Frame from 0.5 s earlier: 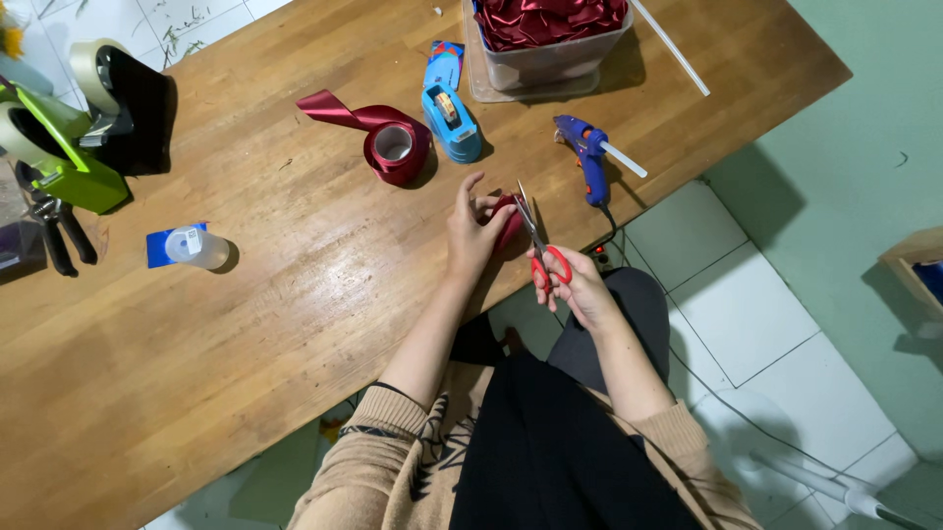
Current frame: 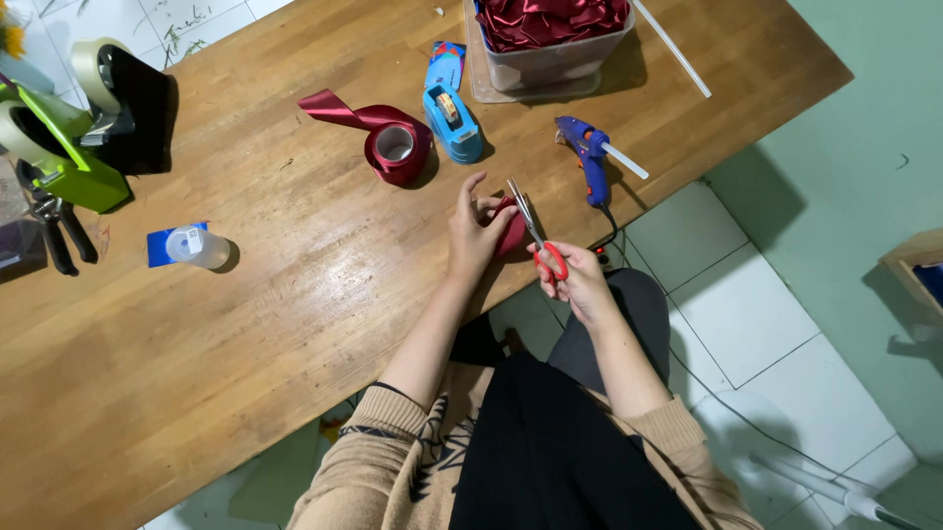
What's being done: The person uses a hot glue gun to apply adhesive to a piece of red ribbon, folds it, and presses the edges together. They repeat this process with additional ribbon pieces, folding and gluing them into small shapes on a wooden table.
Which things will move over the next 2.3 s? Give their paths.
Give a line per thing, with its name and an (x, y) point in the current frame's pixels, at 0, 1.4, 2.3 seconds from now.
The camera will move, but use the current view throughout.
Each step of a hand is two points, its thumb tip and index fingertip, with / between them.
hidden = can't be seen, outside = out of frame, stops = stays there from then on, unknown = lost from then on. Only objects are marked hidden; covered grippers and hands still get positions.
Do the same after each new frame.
red-handled scissors: (538, 240) (538, 228) (545, 205)
right hand: (539, 248)/(534, 244) (540, 233)/(530, 237) (535, 213)/(545, 202)

